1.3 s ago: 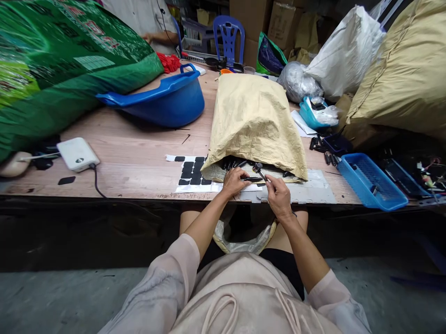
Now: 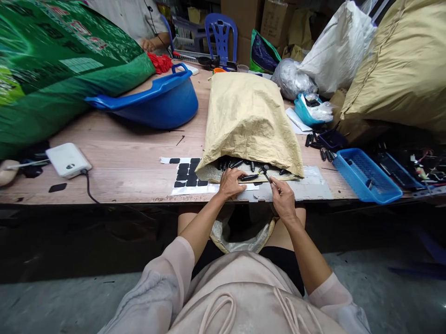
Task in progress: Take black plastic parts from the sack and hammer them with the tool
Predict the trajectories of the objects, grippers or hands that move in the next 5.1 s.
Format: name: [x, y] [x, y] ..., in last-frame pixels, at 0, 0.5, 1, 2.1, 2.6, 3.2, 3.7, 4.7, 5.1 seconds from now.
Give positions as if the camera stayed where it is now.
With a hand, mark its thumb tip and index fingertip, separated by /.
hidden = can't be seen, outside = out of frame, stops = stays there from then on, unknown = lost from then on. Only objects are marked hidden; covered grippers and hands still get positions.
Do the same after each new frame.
small hammer with black grip: [277, 187] [278, 192] [277, 193] [270, 195] [271, 196] [264, 191] [270, 190] [269, 191] [260, 194]
left hand: [244, 186]/[247, 177] [253, 180]/[252, 177] [244, 180]/[245, 176] stops
right hand: [273, 185]/[268, 177] [275, 190]/[271, 183] [274, 190]/[270, 184] [267, 193]/[263, 184] [269, 193]/[264, 185] [263, 189]/[257, 180] [267, 186]/[261, 178] [267, 187]/[260, 178] [258, 190]/[251, 181]

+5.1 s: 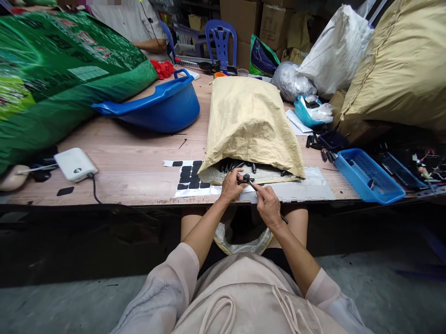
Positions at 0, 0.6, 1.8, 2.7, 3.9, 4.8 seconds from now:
small hammer with black grip: [262, 195] [276, 188] [287, 185] [288, 187] [285, 187] [289, 182]
left hand: [245, 184]/[245, 172] [246, 183]/[247, 180] [257, 212]/[257, 213] [248, 183]/[248, 180] stops
right hand: [260, 191]/[253, 183] [274, 185]/[269, 177] [280, 183]/[276, 179] [281, 181]/[277, 175] [278, 181]/[273, 174] [282, 181]/[278, 176]

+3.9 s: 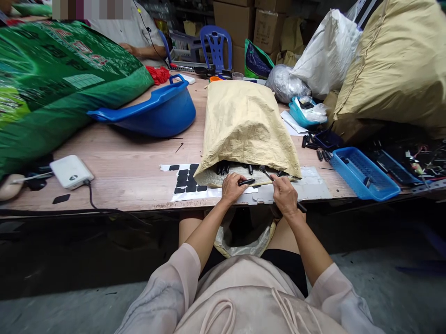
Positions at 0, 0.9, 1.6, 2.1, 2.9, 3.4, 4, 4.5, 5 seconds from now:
small hammer with black grip: [282, 187] [286, 183] [287, 184] [286, 184] [284, 185] [270, 191] stops
slim black plastic part: [250, 169] [250, 169] [250, 169] [248, 173] [248, 180] stops
left hand: [246, 185]/[246, 182] [245, 182]/[245, 183] [254, 190]/[253, 189] [246, 179]/[244, 181] [246, 184]/[245, 180] stops
right hand: [275, 182]/[270, 174] [280, 181]/[275, 177] [279, 181]/[275, 178] [278, 182]/[274, 178] [278, 180]/[272, 175] [264, 186]/[256, 178] stops

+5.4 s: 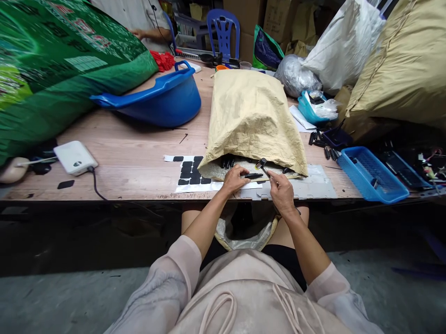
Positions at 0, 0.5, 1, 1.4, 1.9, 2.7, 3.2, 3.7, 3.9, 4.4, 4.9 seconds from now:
small hammer with black grip: [277, 186] [274, 187] [278, 186] [279, 187] [289, 183] [288, 182] [287, 182] [288, 182] [287, 182] [288, 183] [283, 184]
slim black plastic part: [253, 175] [252, 175] [253, 175] [252, 175] [252, 174] [263, 219] hidden hidden hidden hidden hidden
left hand: [247, 180]/[249, 174] [250, 179]/[249, 176] [250, 179]/[249, 176] [249, 179]/[249, 176] [249, 175]/[249, 177] [261, 220]/[260, 220] [233, 172]/[235, 172] [226, 165]/[223, 163] [245, 176]/[245, 172] [249, 179]/[249, 176] [251, 179]/[251, 175]
right hand: [272, 178]/[266, 171] [268, 180]/[261, 173] [271, 179]/[264, 170] [273, 180]/[266, 172] [282, 178]/[276, 171] [281, 179]/[277, 175] [281, 179]/[277, 174] [281, 179]/[277, 174] [281, 180]/[277, 175] [281, 179]/[277, 174] [278, 178]/[273, 171]

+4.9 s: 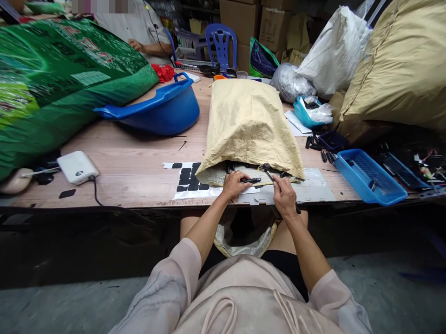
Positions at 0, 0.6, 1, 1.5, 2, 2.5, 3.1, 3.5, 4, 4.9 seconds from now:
slim black plastic part: [251, 180] [250, 180] [251, 180] [250, 176] [251, 178] [251, 226] hidden hidden hidden hidden
slim black plastic part: hidden hidden hidden hidden hidden hidden hidden [236, 178] [249, 180] [249, 180]
left hand: [250, 184]/[250, 180] [251, 183]/[250, 180] [250, 182]/[250, 180] [245, 173]/[244, 182] [247, 176]/[245, 184] [254, 229]/[254, 229] [228, 170]/[226, 170] [234, 184]/[234, 181] [248, 184]/[248, 180] [250, 183]/[251, 179]
right hand: [275, 182]/[271, 175] [267, 188]/[260, 180] [273, 187]/[268, 178] [283, 186]/[277, 180] [281, 185]/[277, 180] [281, 185]/[277, 180] [280, 185]/[276, 180] [281, 185]/[276, 180] [280, 185]/[276, 180] [268, 186]/[261, 178]

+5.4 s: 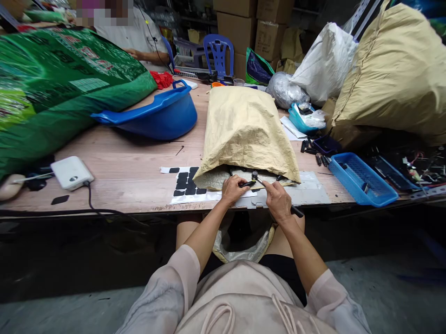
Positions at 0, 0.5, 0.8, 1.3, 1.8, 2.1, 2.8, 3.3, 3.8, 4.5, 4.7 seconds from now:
small hammer with black grip: [276, 194] [287, 187] [286, 187] [285, 188] [285, 188] [285, 188] [285, 187] [286, 188] [271, 192] stops
slim black plastic part: [247, 184] [247, 184] [246, 183] [255, 233] hidden hidden hidden hidden hidden hidden hidden
left hand: [247, 186]/[247, 184] [246, 187]/[246, 184] [246, 186]/[245, 184] [254, 236]/[255, 233] [244, 197]/[245, 195] [233, 172]/[227, 172] [241, 186]/[240, 184] [244, 185]/[243, 182] stops
right hand: [269, 188]/[261, 181] [279, 185]/[274, 181] [278, 184]/[274, 181] [278, 185]/[274, 181] [278, 185]/[274, 181] [277, 185]/[274, 182] [278, 185]/[274, 182] [278, 185]/[275, 182] [262, 186]/[257, 178] stops

